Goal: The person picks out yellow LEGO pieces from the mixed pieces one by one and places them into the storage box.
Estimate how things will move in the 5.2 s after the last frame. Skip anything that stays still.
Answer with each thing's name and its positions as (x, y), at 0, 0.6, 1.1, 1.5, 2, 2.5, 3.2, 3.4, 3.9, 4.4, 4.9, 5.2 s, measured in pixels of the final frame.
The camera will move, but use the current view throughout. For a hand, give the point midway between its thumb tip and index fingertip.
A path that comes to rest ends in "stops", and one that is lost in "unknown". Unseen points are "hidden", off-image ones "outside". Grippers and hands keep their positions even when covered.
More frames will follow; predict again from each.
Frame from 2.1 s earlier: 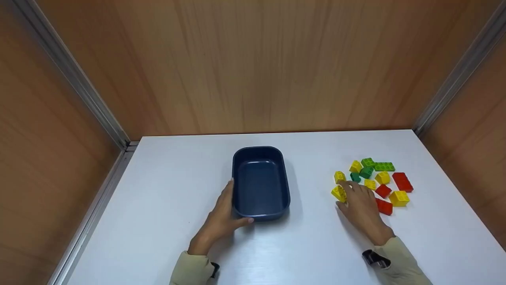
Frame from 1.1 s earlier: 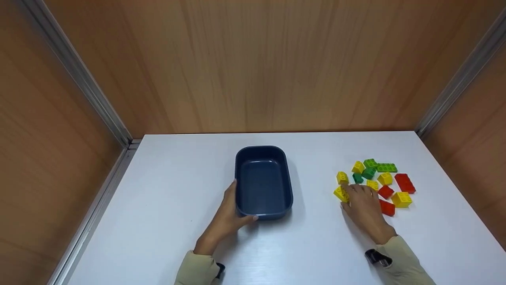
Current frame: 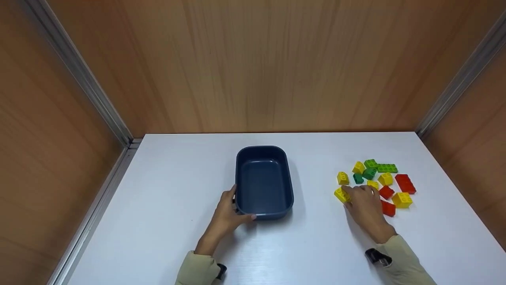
yellow rectangular LEGO brick: (342, 195) (339, 195) (333, 193) (330, 192) (327, 191) (322, 190) (313, 189) (309, 189) (302, 188) (302, 186) (296, 186) (292, 185)
right hand: (340, 196) (339, 196) (333, 195) (330, 194) (327, 192) (321, 192) (311, 191) (308, 191) (301, 190) (301, 189) (295, 188) (291, 188)

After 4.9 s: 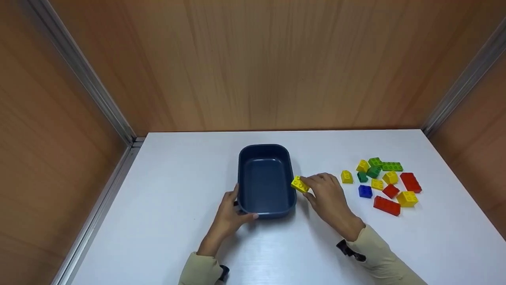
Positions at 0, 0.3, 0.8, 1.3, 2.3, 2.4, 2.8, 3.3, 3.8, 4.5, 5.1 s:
yellow rectangular LEGO brick: (300, 184) (295, 184) (289, 183) (283, 182) (274, 181) (273, 181) (270, 182) (267, 183) (264, 185) (261, 186) (259, 181)
right hand: (298, 187) (294, 187) (288, 186) (281, 184) (272, 183) (272, 183) (269, 184) (266, 184) (263, 187) (260, 187) (256, 181)

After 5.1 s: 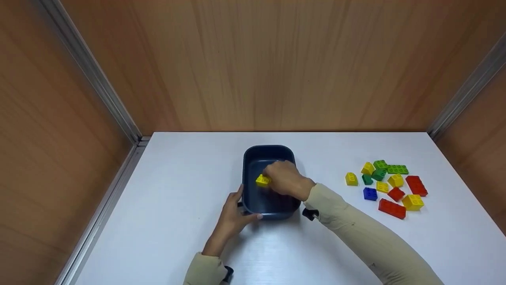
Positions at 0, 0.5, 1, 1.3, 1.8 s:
yellow rectangular LEGO brick: (263, 181) (262, 177) (261, 174) (260, 173) (260, 170)
right hand: (260, 182) (261, 176) (259, 174) stops

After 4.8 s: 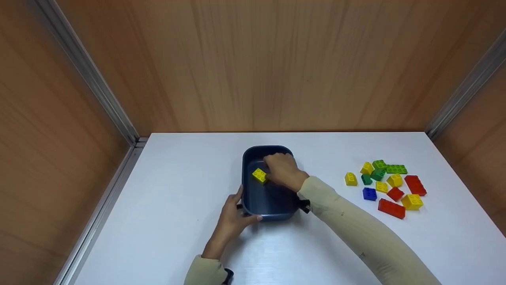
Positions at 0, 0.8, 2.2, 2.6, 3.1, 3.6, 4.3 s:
right hand: (262, 172) (271, 172) (302, 172) (312, 173) (320, 174) (329, 176) (341, 178)

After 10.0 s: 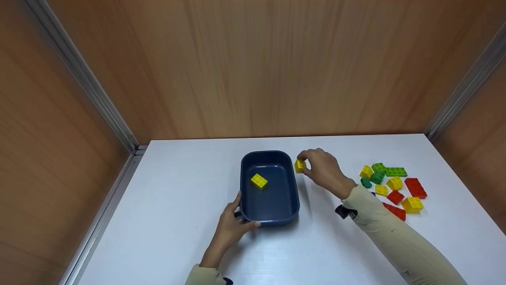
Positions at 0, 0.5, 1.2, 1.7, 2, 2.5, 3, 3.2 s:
small rounded yellow LEGO brick: (300, 166) (293, 166) (280, 168) (274, 168) (272, 168) (268, 169) stops
right hand: (295, 165) (287, 165) (275, 166) (269, 165) (266, 166) stops

